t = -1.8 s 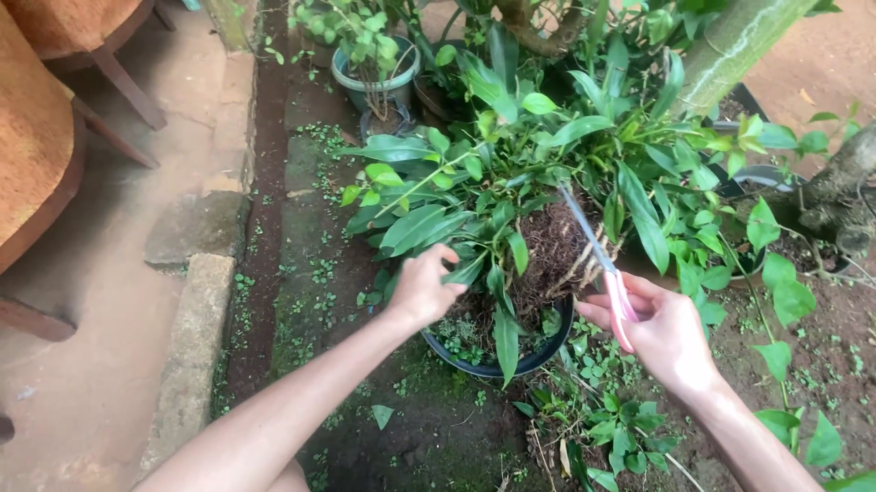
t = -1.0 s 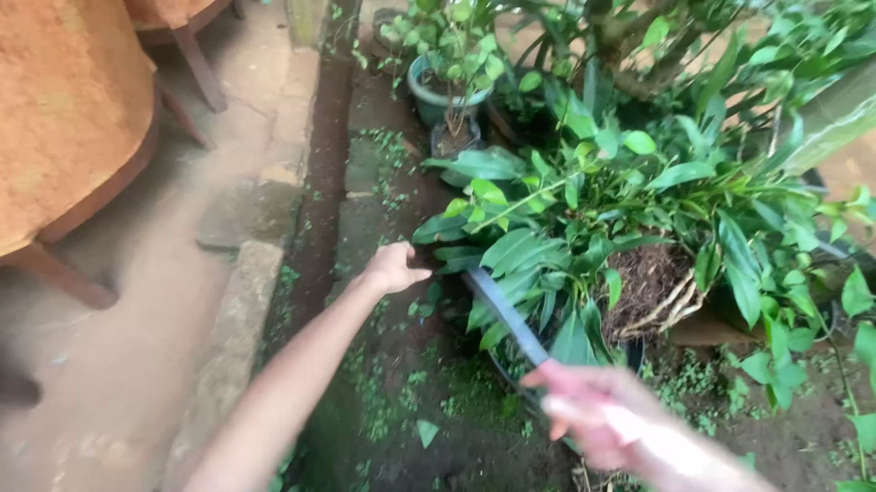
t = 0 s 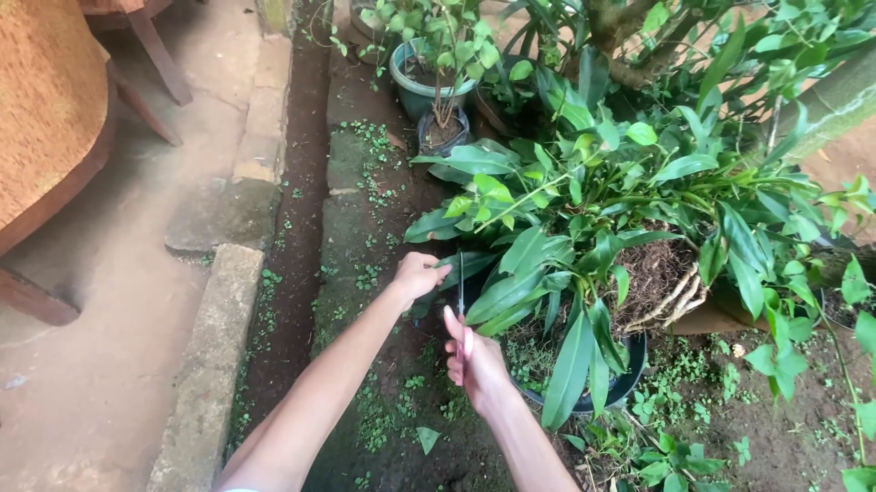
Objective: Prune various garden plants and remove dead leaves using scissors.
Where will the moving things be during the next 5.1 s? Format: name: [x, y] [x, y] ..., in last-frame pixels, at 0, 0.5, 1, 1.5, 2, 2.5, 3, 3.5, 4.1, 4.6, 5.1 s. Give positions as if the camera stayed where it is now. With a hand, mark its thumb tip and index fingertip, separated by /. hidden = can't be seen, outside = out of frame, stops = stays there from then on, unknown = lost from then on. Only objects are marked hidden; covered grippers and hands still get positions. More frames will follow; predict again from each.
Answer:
pink-handled scissors: [461, 323] [455, 361] [482, 405] [659, 455] [700, 423] [762, 382] hidden hidden hidden hidden hidden
dark green leaf: [465, 265] [431, 327] hidden hidden hidden hidden hidden hidden hidden hidden hidden
left hand: [450, 267]/[447, 273] [429, 326]/[419, 335] [497, 424]/[500, 432] [589, 459]/[589, 450] [617, 467]/[619, 486] [660, 460]/[666, 458] unknown
right hand: [447, 317]/[453, 335] [441, 371]/[439, 387] [476, 447]/[466, 433] outside/[625, 483] [698, 457]/[655, 414] [766, 403]/[715, 373] unknown

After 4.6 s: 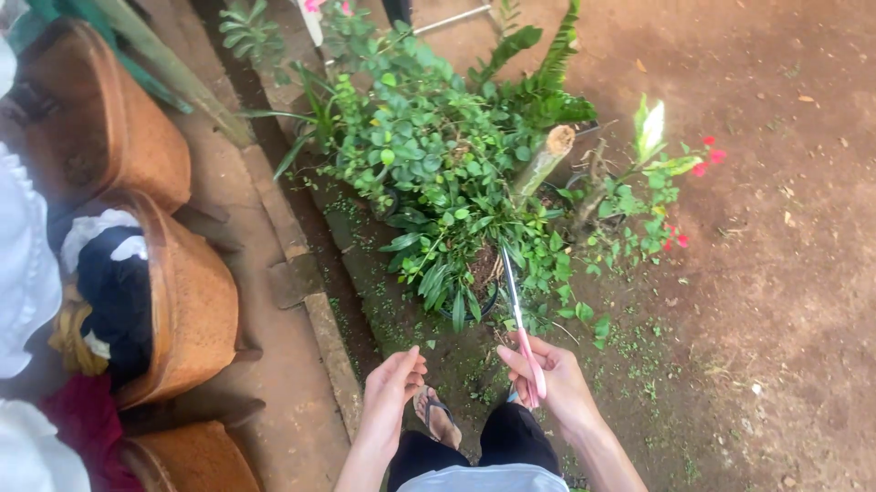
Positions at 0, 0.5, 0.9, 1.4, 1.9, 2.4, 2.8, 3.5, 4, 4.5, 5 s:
pink-handled scissors: [521, 329] [426, 319] [374, 275] [379, 233] [399, 228] [359, 219] [295, 231] [308, 237] [327, 225] [329, 216] [338, 213]
left hand: [413, 352]/[423, 362] [367, 356]/[382, 367] [338, 291]/[360, 303] [337, 254]/[353, 264] [319, 257]/[335, 267] [271, 231]/[283, 244] [224, 229]/[233, 241] [273, 229]/[280, 238] [314, 221]/[318, 228] [309, 192]/[309, 193] [300, 190]/[293, 180]
right hand: [504, 353]/[502, 343] [419, 335]/[412, 339] [364, 291]/[362, 295] [370, 248]/[377, 254] [389, 240]/[396, 249] [349, 227]/[356, 239] [281, 236]/[286, 253] [292, 245]/[297, 253] [315, 231]/[321, 231] [321, 225]/[327, 224] [329, 221]/[335, 224]

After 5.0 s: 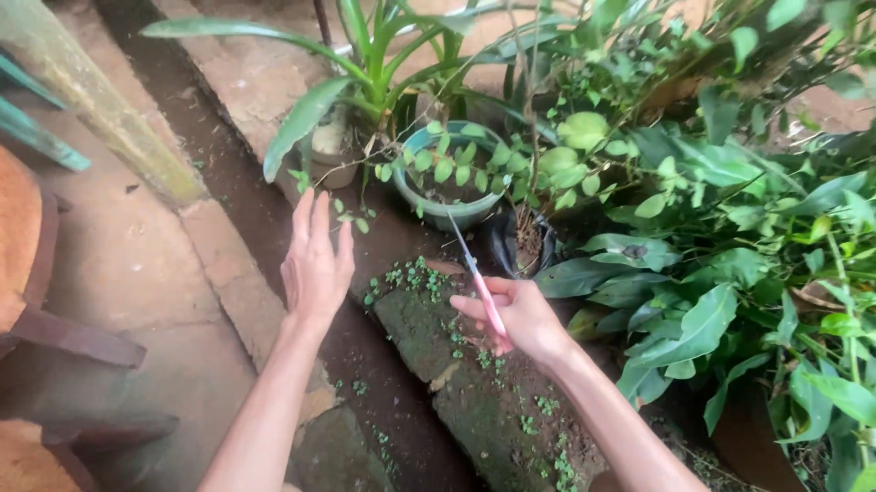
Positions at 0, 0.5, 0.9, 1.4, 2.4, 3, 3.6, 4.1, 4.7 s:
pink-handled scissors: [475, 272] [477, 287] [476, 289] [469, 288] [475, 293] [479, 290] [482, 289] [497, 283] [519, 277]
thin vine with small oval leaves: [386, 153] [386, 153] [370, 171] [365, 179] [377, 171] [378, 177] [376, 179] [378, 182] [372, 176]
left hand: [347, 225]/[325, 198] [329, 208]/[276, 182] [328, 221]/[316, 211] [322, 231]/[317, 212] [327, 222]/[324, 215] [334, 229]/[334, 228] [331, 232]/[337, 233] [329, 234]/[331, 234] [314, 229]/[311, 227]
right hand: [457, 300]/[465, 307] [458, 321]/[461, 304] [459, 321]/[462, 307] [454, 322]/[456, 309] [455, 324]/[461, 320] [460, 322]/[464, 311] [463, 322]/[467, 313] [474, 314]/[487, 320] [496, 285]/[502, 296]

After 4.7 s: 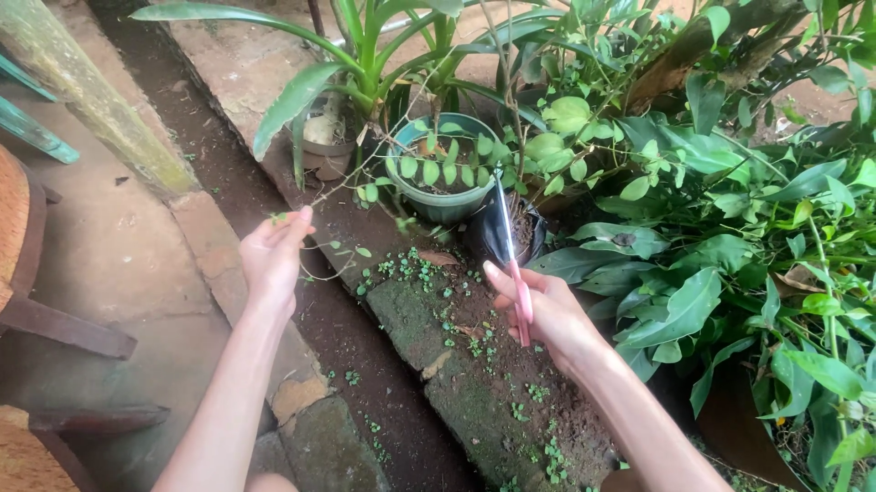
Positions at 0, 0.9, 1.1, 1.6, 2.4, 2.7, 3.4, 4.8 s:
pink-handled scissors: [513, 262] [498, 340] [504, 350] [581, 308] [683, 320] [710, 322] [694, 352] outside
thin vine with small oval leaves: [367, 163] [354, 164] [382, 175] [380, 154] [380, 154] [380, 154] [380, 154] hidden
blemished gray-green leaf: [621, 239] [621, 239] [621, 239] [621, 239] hidden hidden [641, 277] [766, 489]
left hand: [309, 215]/[306, 214] [285, 206]/[281, 196] [332, 221]/[329, 213] [480, 310]/[456, 305] [659, 247]/[669, 228] [641, 247]/[646, 248] [599, 277]/[603, 273] [690, 451]/[698, 472]
right hand: [491, 268]/[496, 282] [481, 370]/[525, 374] [487, 388]/[533, 386] [562, 336]/[565, 349] [689, 307]/[666, 324] [703, 321]/[673, 321] [689, 363]/[693, 396] outside/[687, 489]

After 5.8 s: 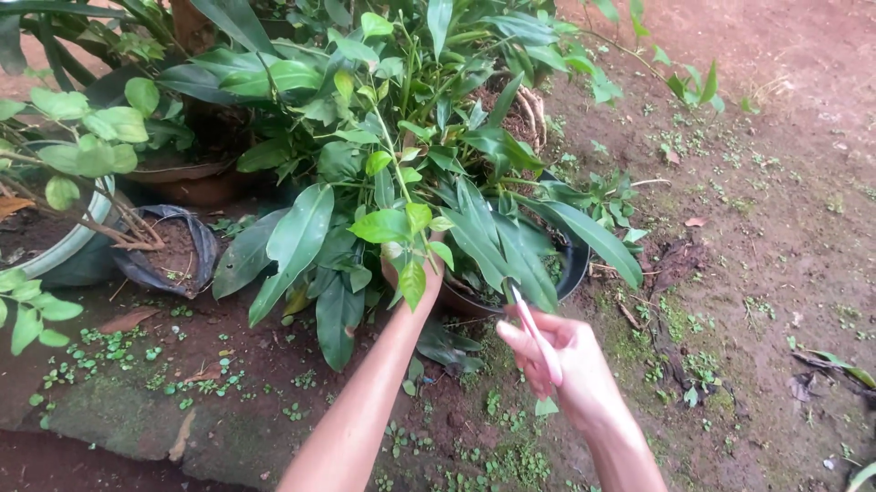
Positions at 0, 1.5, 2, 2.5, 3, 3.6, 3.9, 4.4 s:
pink-handled scissors: [523, 312] [519, 346] [480, 342] [475, 304] [500, 309] [559, 315] [546, 318] [492, 326]
dry brown leaf: hidden [479, 329] [475, 335] [471, 341] [466, 347] hidden hidden hidden
small withered brown leaf: hidden hidden hidden hidden [459, 239] [491, 393] [475, 418] [475, 418]
left hand: [389, 242]/[417, 219] [458, 355]/[454, 325] [412, 174]/[400, 156] [405, 159]/[407, 158] [447, 251]/[432, 253] [480, 404]/[485, 395] [511, 397]/[506, 365] [420, 334]/[420, 332]
right hand: [505, 328]/[502, 315] [498, 373]/[500, 338] [471, 390]/[457, 354] [463, 333]/[454, 313] [488, 347]/[481, 321] [542, 356]/[536, 317] [532, 355]/[527, 320] [478, 382]/[481, 325]

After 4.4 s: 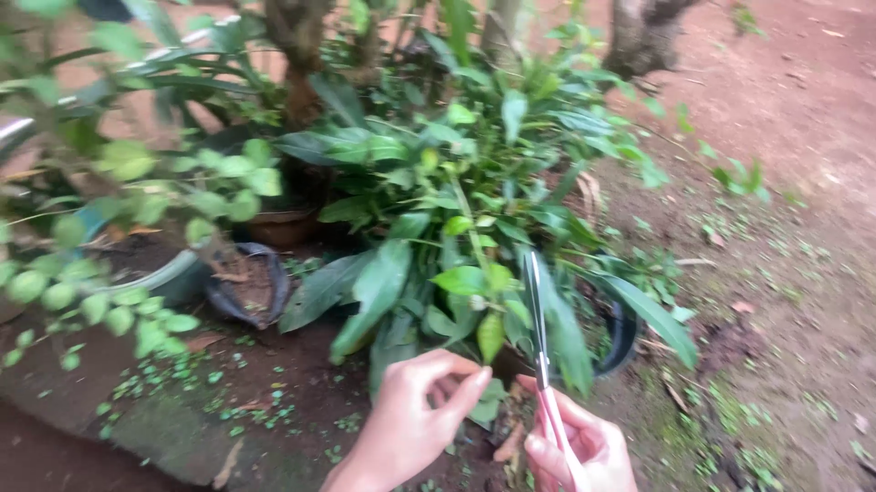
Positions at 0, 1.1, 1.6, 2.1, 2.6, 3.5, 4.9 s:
left hand: [483, 381]/[481, 380] outside outside unknown

